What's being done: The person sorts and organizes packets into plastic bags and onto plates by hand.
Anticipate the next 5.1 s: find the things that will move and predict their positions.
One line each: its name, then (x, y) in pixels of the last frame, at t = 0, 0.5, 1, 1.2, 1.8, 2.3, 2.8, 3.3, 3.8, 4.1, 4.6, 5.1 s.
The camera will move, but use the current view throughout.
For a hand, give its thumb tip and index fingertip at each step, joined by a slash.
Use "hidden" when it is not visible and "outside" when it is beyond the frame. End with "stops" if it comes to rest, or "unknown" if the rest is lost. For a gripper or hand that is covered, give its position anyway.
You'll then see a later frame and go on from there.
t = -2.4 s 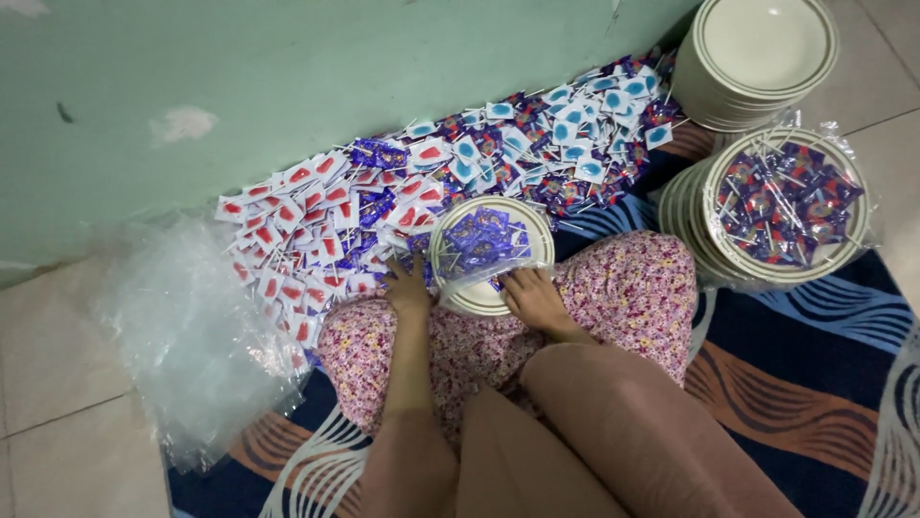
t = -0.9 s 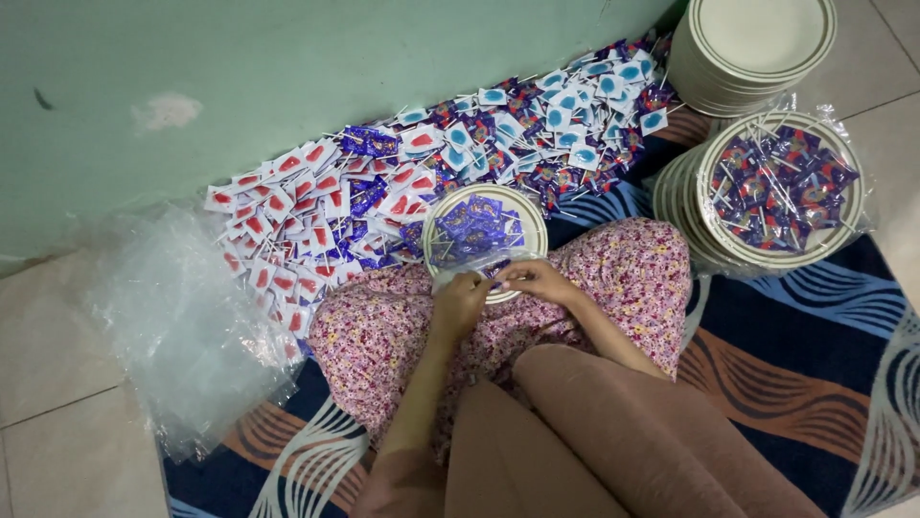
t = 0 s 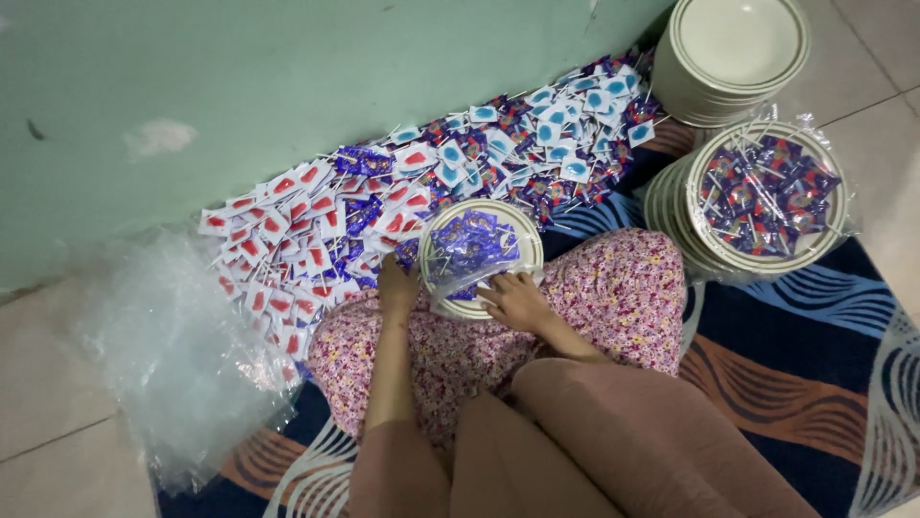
small bunch of purple lollipops: hidden hidden (404, 247) (403, 251) (488, 288) (508, 278) (495, 284) (484, 280) (479, 280) hidden hidden hidden
left hand: (414, 262)/(396, 256) (413, 262)/(380, 238) (413, 256)/(395, 243) (411, 257)/(400, 248) (485, 284)/(475, 278) (483, 301)/(488, 292) (473, 294)/(474, 296) (473, 293)/(475, 281) (480, 298)/(478, 277) (481, 303)/(480, 281) (480, 302)/(488, 287) (382, 273)/(363, 243)
right hand: (483, 307)/(476, 293) (482, 306)/(477, 290) (482, 307)/(479, 291) (483, 307)/(478, 291) (495, 283)/(487, 281) (525, 271)/(520, 253) (507, 292)/(501, 280) (496, 289)/(494, 283) (487, 291)/(503, 273) (486, 289)/(499, 261) (491, 289)/(490, 265) (492, 289)/(492, 276)

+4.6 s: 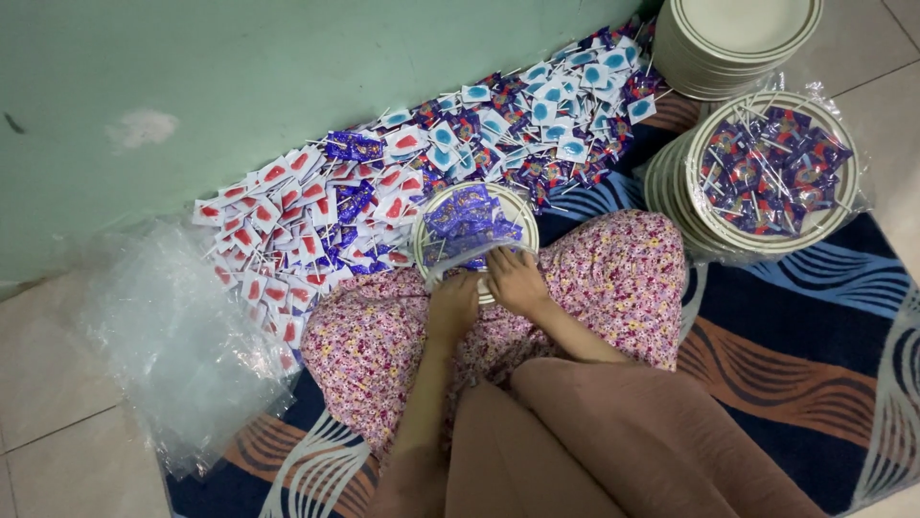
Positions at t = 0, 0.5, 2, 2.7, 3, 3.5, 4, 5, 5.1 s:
small bunch of purple lollipops: hidden (336, 239) (397, 238) (490, 261) (491, 263) (477, 265) (475, 264) (466, 273) (466, 273)
left hand: (475, 291)/(483, 276) (377, 263)/(356, 233) (399, 253)/(399, 251) (464, 283)/(459, 276) (482, 296)/(477, 278) (469, 292)/(471, 277) (476, 295)/(480, 274) (437, 275)/(436, 273) (398, 256)/(392, 244)
right hand: (486, 277)/(484, 253) (487, 277)/(487, 264) (484, 276)/(488, 264) (516, 256)/(522, 245) (509, 254)/(516, 241) (494, 264)/(494, 264) (479, 271)/(494, 249) (477, 280)/(476, 260) (476, 282)/(474, 261)

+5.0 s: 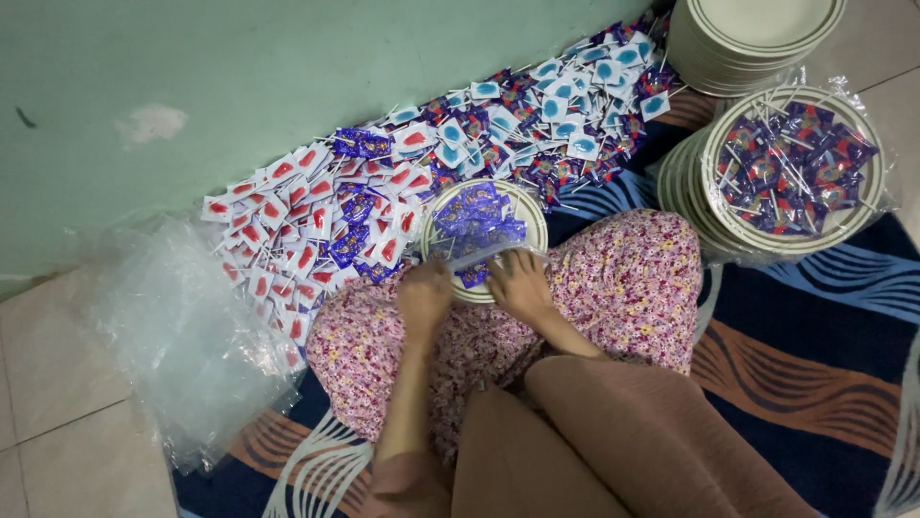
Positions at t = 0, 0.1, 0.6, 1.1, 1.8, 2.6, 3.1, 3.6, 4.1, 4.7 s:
small bunch of purple lollipops: hidden hidden hidden hidden hidden (451, 256) (489, 274) (488, 277) (483, 269) (472, 270)
left hand: (443, 274)/(443, 273) (405, 255)/(399, 243) (412, 257)/(414, 220) (405, 249)/(410, 236) (415, 260)/(400, 246) (453, 258)/(451, 251) (482, 283)/(476, 284) (484, 284)/(471, 279) (486, 294)/(471, 278) (353, 257)/(341, 243)
right hand: (484, 281)/(483, 260) (483, 282)/(481, 261) (489, 280)/(487, 261) (489, 279)/(490, 263) (487, 280)/(488, 263) (487, 274)/(487, 272) (502, 274)/(505, 251) (503, 271)/(494, 253) (493, 272)/(500, 258) (487, 280)/(488, 270)

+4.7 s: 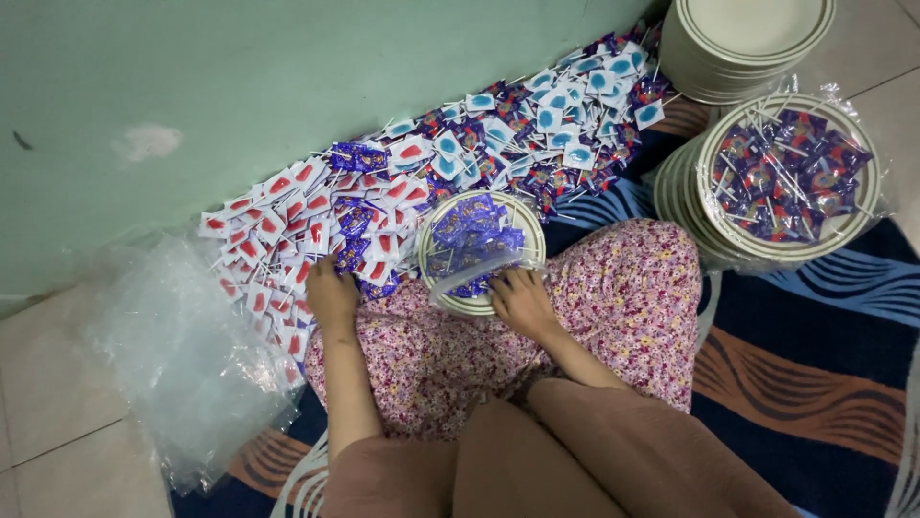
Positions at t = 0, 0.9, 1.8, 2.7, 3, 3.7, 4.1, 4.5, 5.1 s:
small bunch of purple lollipops: hidden hidden (358, 265) (483, 292) (493, 293) (487, 283) stops
left hand: (354, 273)/(342, 259) (391, 274)/(386, 240) (366, 262)/(360, 251) (487, 303)/(476, 285) (479, 295)/(478, 283) (475, 298)/(471, 276) (483, 299)/(469, 274) (476, 296)/(471, 278) (483, 297)/(482, 281)
right hand: (488, 294)/(490, 284) (488, 292)/(491, 284) (490, 292)/(492, 285) (497, 287)/(498, 275) (513, 278)/(512, 268) (502, 298)/(499, 291) (506, 294)/(499, 288) (501, 299)/(497, 291) (490, 294)/(497, 270)

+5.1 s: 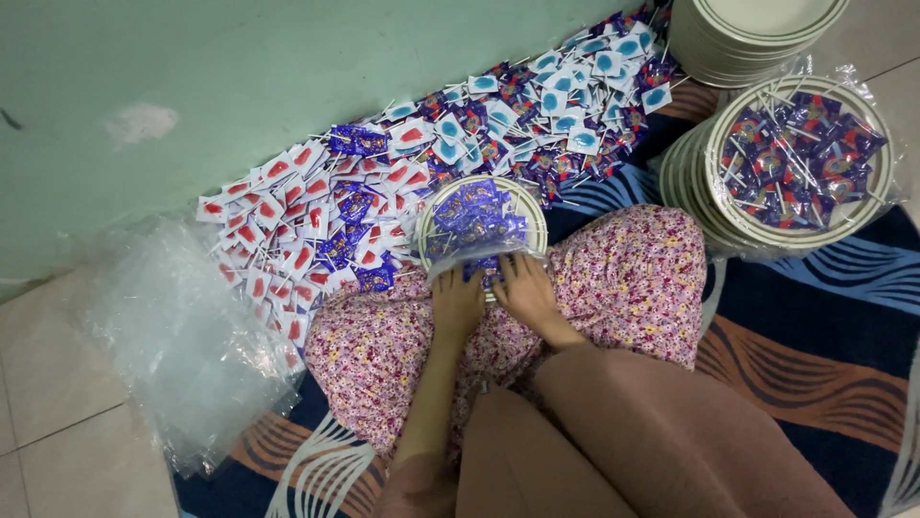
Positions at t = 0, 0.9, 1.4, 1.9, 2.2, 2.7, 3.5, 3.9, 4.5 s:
purple wrapped lollipop: hidden (391, 265) (384, 251) (483, 279) (483, 270) (475, 271) (472, 274) (472, 274) hidden
left hand: (483, 284)/(482, 268) (395, 278)/(393, 257) (391, 243)/(389, 244) (491, 301)/(493, 295) (484, 280)/(483, 273) (493, 294)/(494, 281) (424, 291)/(398, 258) (423, 260)/(417, 250) (414, 253)/(415, 253)
right hand: (490, 281)/(497, 257) (491, 281)/(496, 259) (492, 279)/(496, 268) (506, 265)/(501, 260) (506, 266)/(502, 260) (502, 271)/(499, 267) (496, 270)/(494, 267) stops

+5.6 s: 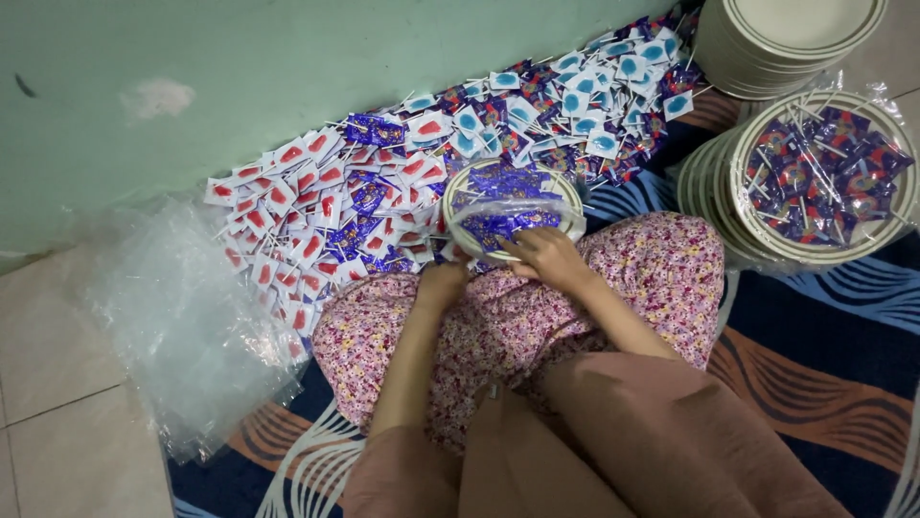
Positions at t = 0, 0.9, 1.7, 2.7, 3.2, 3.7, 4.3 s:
red and white wrapped lollipop: hidden hidden hidden (373, 215) (353, 205) hidden hidden
purple wrapped lollipop: hidden hidden hidden (364, 243) (354, 240) (516, 269) (531, 260)
left hand: (462, 278)/(464, 279) (448, 258)/(449, 243) (456, 259)/(449, 231) (376, 242)/(377, 235) (365, 229)/(363, 224) (500, 289)/(506, 282) (537, 290)/(551, 279)
right hand: (507, 262)/(501, 244) (501, 283)/(495, 263) (511, 286)/(496, 271) (506, 290)/(498, 264) (506, 289)/(500, 265) (523, 282)/(517, 264) (567, 257)/(565, 251)

